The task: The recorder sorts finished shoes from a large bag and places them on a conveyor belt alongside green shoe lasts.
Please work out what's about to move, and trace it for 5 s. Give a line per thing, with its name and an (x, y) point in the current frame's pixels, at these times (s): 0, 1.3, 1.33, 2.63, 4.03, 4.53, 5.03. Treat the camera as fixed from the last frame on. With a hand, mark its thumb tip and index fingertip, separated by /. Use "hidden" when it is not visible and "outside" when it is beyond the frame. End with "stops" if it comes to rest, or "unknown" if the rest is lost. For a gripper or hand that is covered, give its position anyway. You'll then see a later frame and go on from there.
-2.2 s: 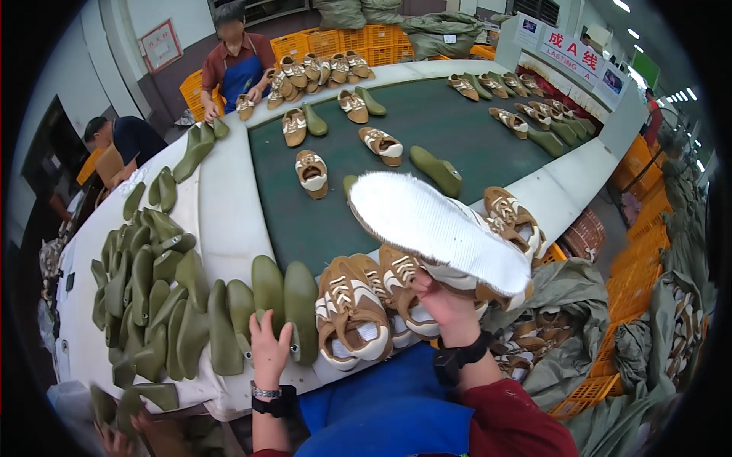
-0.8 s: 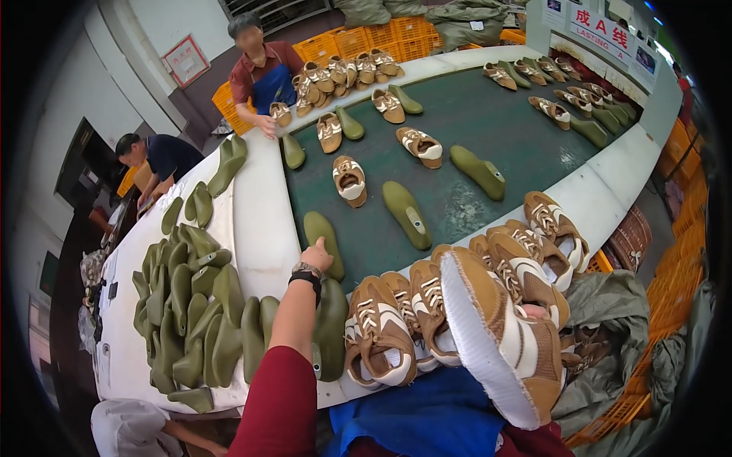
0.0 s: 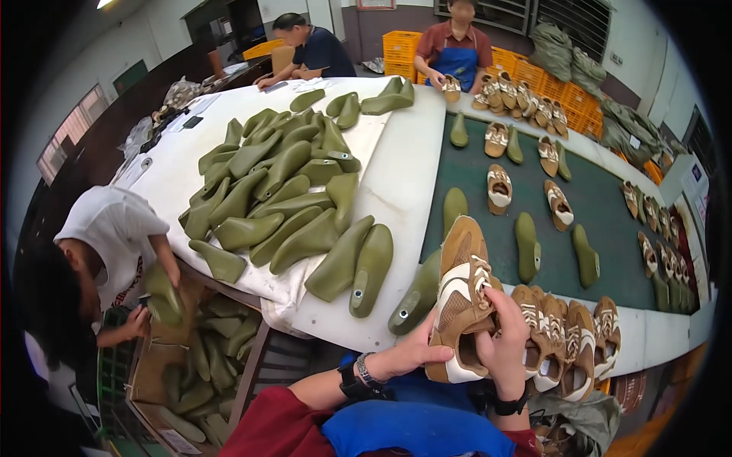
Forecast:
brown and white sneaker: (463, 299) (458, 288) (457, 287) (451, 190) (467, 184) stops
green shoe last: (371, 270) (371, 270) (371, 270) (371, 270) (390, 265) (405, 263) (405, 263)
green shoe last: (340, 260) (340, 260) (340, 260) (340, 260) (340, 260) (348, 254) (365, 259)
left hand: (453, 353)/(459, 303) (444, 349)/(453, 313) (444, 349)/(451, 313) (448, 206)/(447, 185) (372, 312)/(374, 282) (353, 292)/(347, 259) (357, 273)/(348, 263)
right hand: (481, 323)/(489, 293) (449, 345)/(457, 322) (450, 345)/(458, 322) (461, 339)/(470, 318) (470, 336)/(477, 317) stops

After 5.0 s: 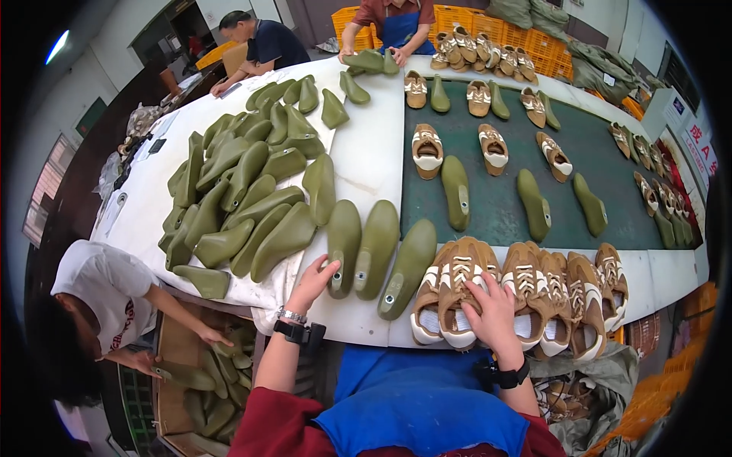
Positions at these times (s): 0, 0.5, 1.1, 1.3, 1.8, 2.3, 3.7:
green shoe last: (319, 187) (319, 183) (361, 177) (362, 178) (351, 177) (364, 166) (368, 172)
left hand: (336, 262)/(327, 253) (332, 210)/(315, 209) (337, 211)/(333, 190) (330, 199)/(325, 185) (411, 179)/(392, 176) (378, 207)/(381, 191) (271, 271)/(258, 262)

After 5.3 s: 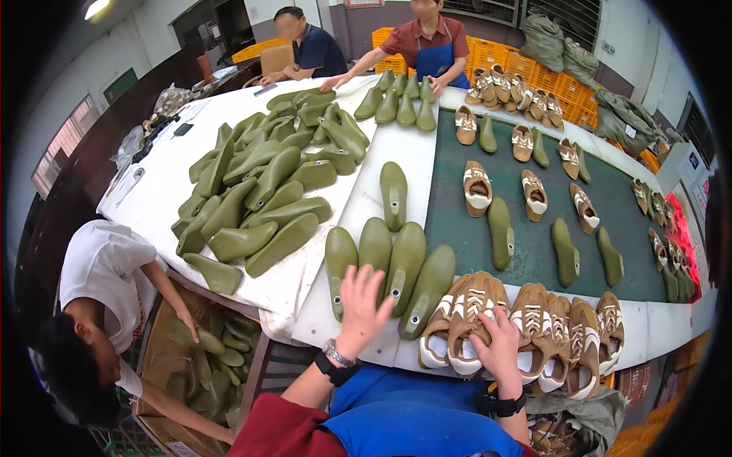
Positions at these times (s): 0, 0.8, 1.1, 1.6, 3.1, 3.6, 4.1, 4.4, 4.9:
brown and white sneaker: (477, 189) (477, 189) (477, 189) (477, 189) (471, 178) (476, 181) (492, 193) stops
left hand: (385, 299)/(373, 274) (454, 363)/(460, 344) (444, 355)/(451, 333) (364, 290)/(355, 263) (357, 300)/(348, 273) (360, 295)/(351, 269) (359, 284)/(349, 260) stops
right hand: (472, 340)/(481, 317) (466, 337)/(475, 314) (468, 342)/(478, 315) (533, 243)/(541, 232) (457, 203)/(457, 193) (468, 208)/(469, 195) (570, 336)/(565, 308) unknown

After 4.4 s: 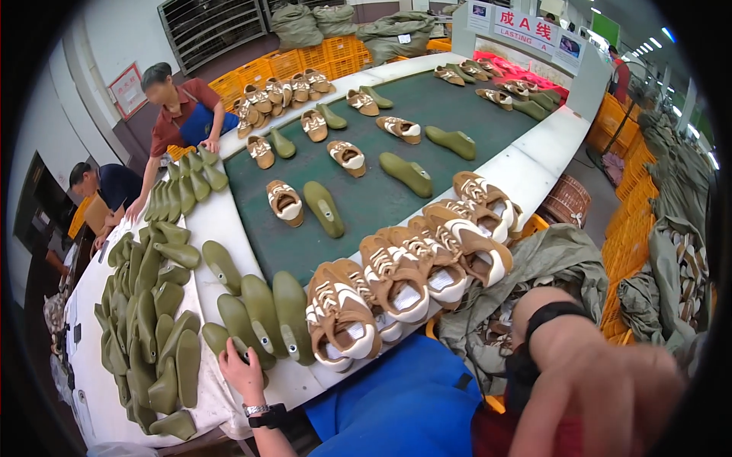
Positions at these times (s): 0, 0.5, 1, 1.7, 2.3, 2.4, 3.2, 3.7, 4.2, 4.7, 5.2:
green shoe last: (293, 316) (293, 316) (293, 316) (293, 316) (293, 316) (293, 316) (293, 316) (293, 316) (291, 305) (277, 248) (286, 242)
brown and white sneaker: (345, 311) (345, 311) (345, 311) (342, 308) (326, 331) (326, 331) (329, 333) (346, 289) stops

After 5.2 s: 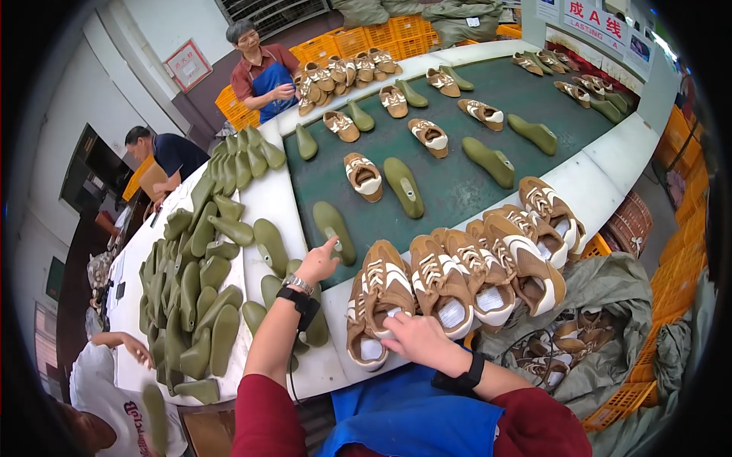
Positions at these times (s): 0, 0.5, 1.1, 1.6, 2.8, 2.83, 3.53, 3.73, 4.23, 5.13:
green shoe last: (334, 232) (354, 225) stops
brown and white sneaker: (388, 291) (360, 284) (343, 293) (345, 298) (335, 297) (335, 296) (292, 241) (308, 215) (315, 207) (314, 219)
left hand: (337, 261)/(334, 236) (359, 332)/(351, 307) (340, 337)/(313, 309) (370, 360)/(343, 325) (361, 361)/(336, 345) (362, 361)/(335, 345) (293, 246)/(276, 242) (316, 219)/(299, 212) (315, 233)/(308, 219) (348, 346)/(345, 334)
right hand: (385, 343)/(391, 329) (377, 345)/(384, 331) (368, 350)/(378, 335) (368, 353)/(369, 337) (383, 354)/(378, 340) (383, 355)/(378, 341) (375, 368)/(376, 352) (383, 368)/(381, 353) (384, 364)/(378, 355) (369, 341)/(354, 325)

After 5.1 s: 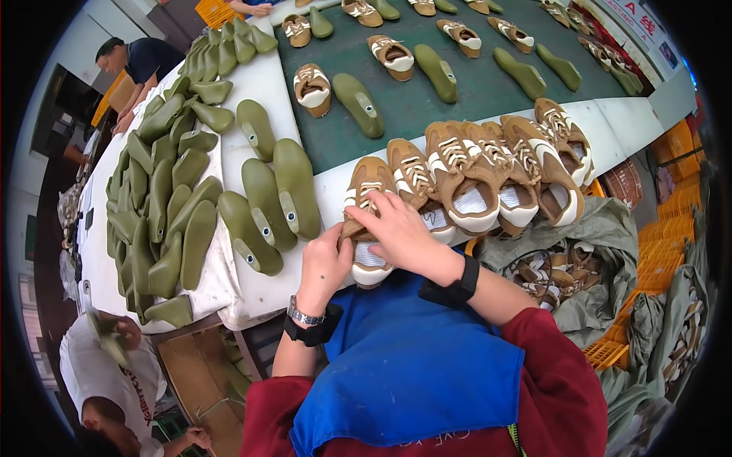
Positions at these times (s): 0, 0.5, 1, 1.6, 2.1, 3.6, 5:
brown and white sneaker: (369, 219) (367, 230) (365, 219) (358, 199) (349, 211) stops
brown and white sneaker: (460, 177) (460, 177) (460, 177) (458, 173) (407, 200) (367, 227) (401, 222)
left hand: (347, 238)/(344, 225) (345, 247)/(342, 232) (370, 285)/(361, 253) (412, 250)/(415, 226) (376, 227)/(393, 200) (328, 213)/(374, 198) (314, 207)/(301, 187)
right hand: (374, 232)/(359, 211) (364, 225)/(359, 214) (376, 240)/(371, 223) (454, 224)/(460, 208) (419, 272)/(431, 260) (390, 238)/(374, 194) (415, 224)/(409, 200)

